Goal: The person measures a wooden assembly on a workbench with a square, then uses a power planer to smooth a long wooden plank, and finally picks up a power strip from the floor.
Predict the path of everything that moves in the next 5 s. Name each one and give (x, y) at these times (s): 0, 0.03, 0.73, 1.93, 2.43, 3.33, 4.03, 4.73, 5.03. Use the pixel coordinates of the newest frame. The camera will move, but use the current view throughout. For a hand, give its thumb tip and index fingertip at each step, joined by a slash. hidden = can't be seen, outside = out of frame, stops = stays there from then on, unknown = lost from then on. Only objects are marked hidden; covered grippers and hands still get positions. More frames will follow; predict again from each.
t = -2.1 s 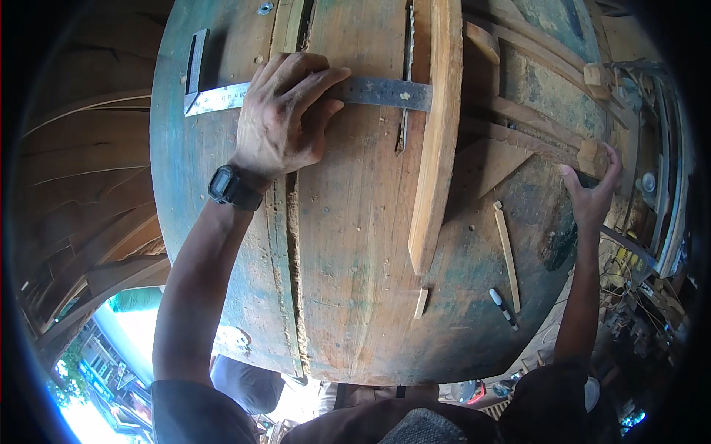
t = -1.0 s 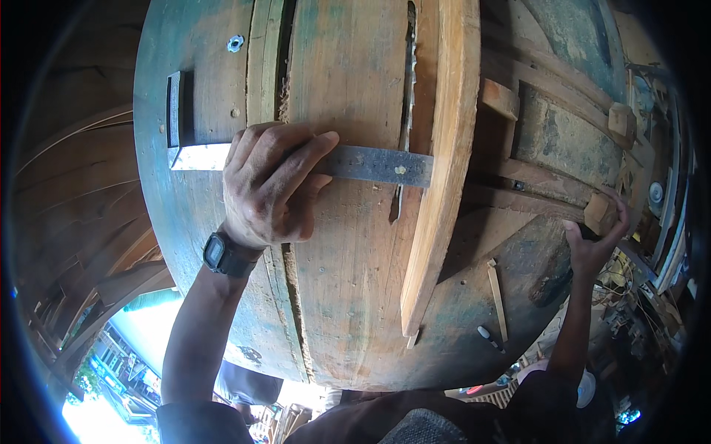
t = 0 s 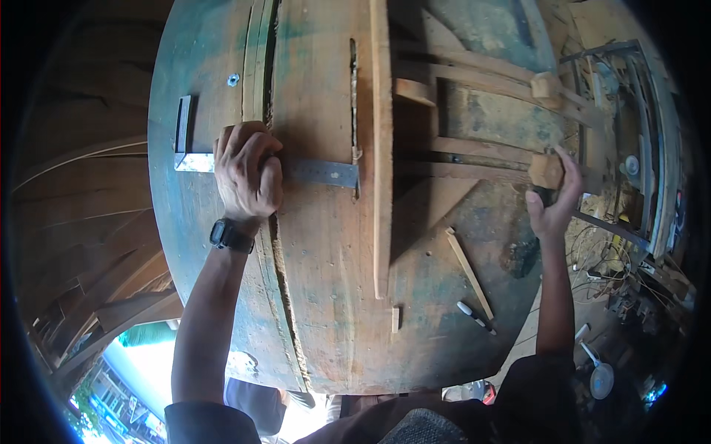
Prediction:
steel try square: (261, 168) (259, 168) (256, 160) (249, 163) (252, 160) (273, 87) stops
wooden saw fence with slotted frame: (428, 122) (428, 120) (430, 116) (430, 116) (430, 116) (439, 125) stops
left hand: (273, 162)/(274, 145) (270, 157)/(269, 143) (271, 133)/(268, 127) (266, 136)/(262, 128) (274, 167)/(267, 134) (283, 99)/(290, 70) stops
right hand: (527, 185)/(564, 153) (529, 184)/(564, 152) (535, 176)/(555, 148) (531, 171)/(557, 156) (545, 203)/(568, 192) (554, 212)/(574, 197) stops

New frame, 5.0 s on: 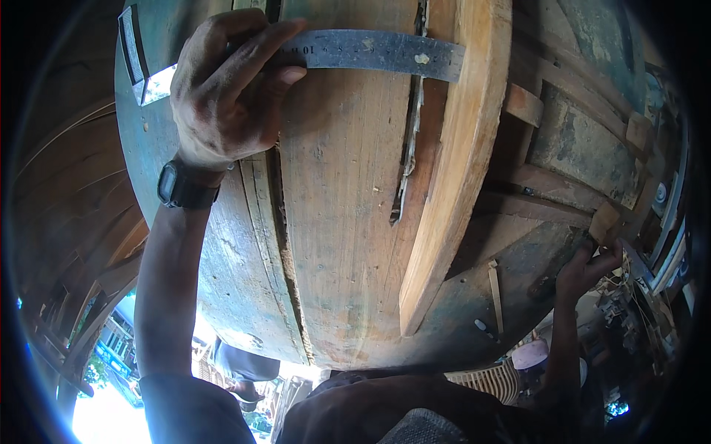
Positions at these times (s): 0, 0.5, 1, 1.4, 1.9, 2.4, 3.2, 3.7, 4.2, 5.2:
steel try square: (283, 50) (284, 50) (285, 49) (278, 49) (257, 36) (227, 197) (264, 291) stops
wooden saw fence with slotted frame: (524, 141) (522, 140) (522, 141) (521, 140) (542, 136) stops
left hand: (299, 66)/(303, 23) (299, 67)/(300, 23) (298, 68)/(301, 26) (297, 71)/(296, 27) (284, 56)/(286, 17) (245, 141)/(233, 128) (256, 246)/(241, 238) (252, 250)/(238, 244) (254, 254)/(238, 246) (282, 251)/(258, 238)
right hand: (590, 241)/(613, 237) (589, 242)/(613, 237) (588, 244)/(612, 237) (588, 241)/(612, 235) (572, 233)/(599, 223) (567, 210)/(593, 202) (589, 139)/(624, 103) (591, 123)/(611, 92) (599, 128)/(619, 96) (599, 92)/(610, 96)

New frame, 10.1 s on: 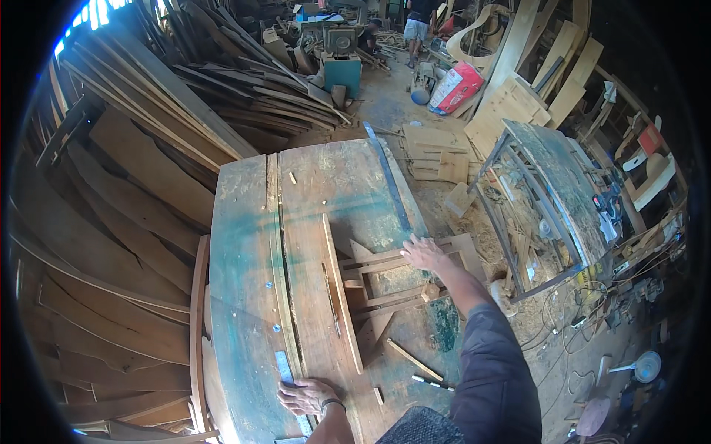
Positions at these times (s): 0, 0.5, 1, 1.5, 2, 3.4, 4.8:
right hand: (407, 257)/(409, 246) (407, 247)/(412, 242) (406, 247)/(411, 238) (414, 263)/(410, 244) (415, 263)/(413, 245) (423, 284)/(432, 279) (416, 255)/(413, 241)

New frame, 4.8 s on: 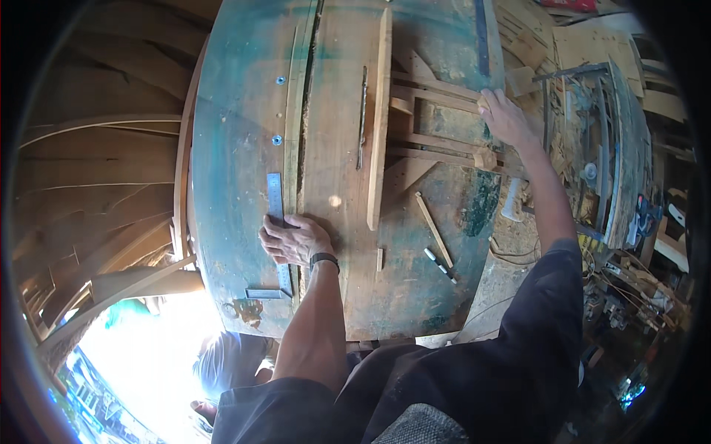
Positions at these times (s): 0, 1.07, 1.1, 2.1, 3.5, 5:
steel try square: (279, 235) (279, 235) (279, 235) (368, 269) (402, 250) (402, 250)
left hand: (287, 217)/(265, 218) (275, 212)/(264, 213) (275, 210)/(264, 211) (376, 241)/(371, 233) (403, 268)/(408, 249) (468, 232)/(474, 221)
right hand: (482, 110)/(484, 92) (433, 219)/(452, 209) (433, 232)/(451, 222) (397, 345)/(394, 347) (435, 288)/(440, 277) (424, 318)/(432, 304)

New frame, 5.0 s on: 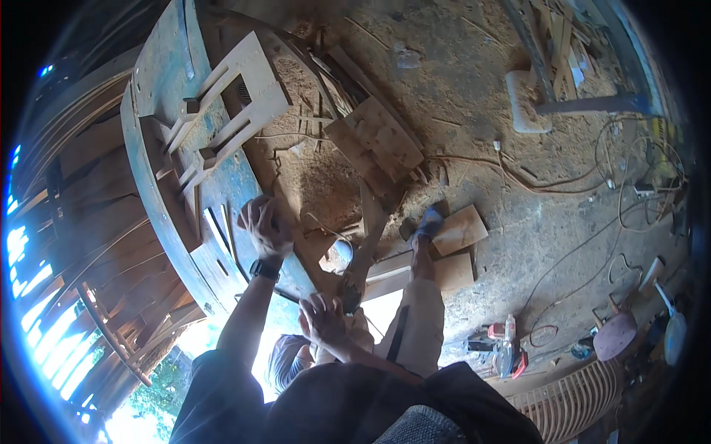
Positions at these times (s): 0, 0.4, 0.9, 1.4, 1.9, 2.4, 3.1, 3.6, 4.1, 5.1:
stained plywood board: (373, 144) (373, 144) (373, 144) (374, 147) (338, 113) (341, 111) (341, 111) (341, 111) (341, 111) hidden
long wooden plank: (378, 95) (378, 95) (378, 95) (378, 95) (378, 95) (378, 95) (376, 105) (384, 106) (424, 179) (168, 380)
left hand: (282, 217)/(281, 201) (282, 222)/(277, 207) (288, 225)/(280, 215) (291, 232)/(282, 222) (285, 229)/(277, 221) (282, 224)/(274, 216) (280, 221)/(273, 214) (279, 230)/(272, 222) (296, 208)/(292, 197) (184, 351)/(177, 330)
right hand: (301, 315)/(303, 301) (393, 241)/(399, 235) (422, 145)/(431, 149) (408, 155)/(417, 156) (365, 126)/(371, 132) (407, 146)/(420, 139) (408, 153)/(413, 144) (409, 161)/(410, 160) (470, 250)/(467, 243) (255, 413)/(262, 382)

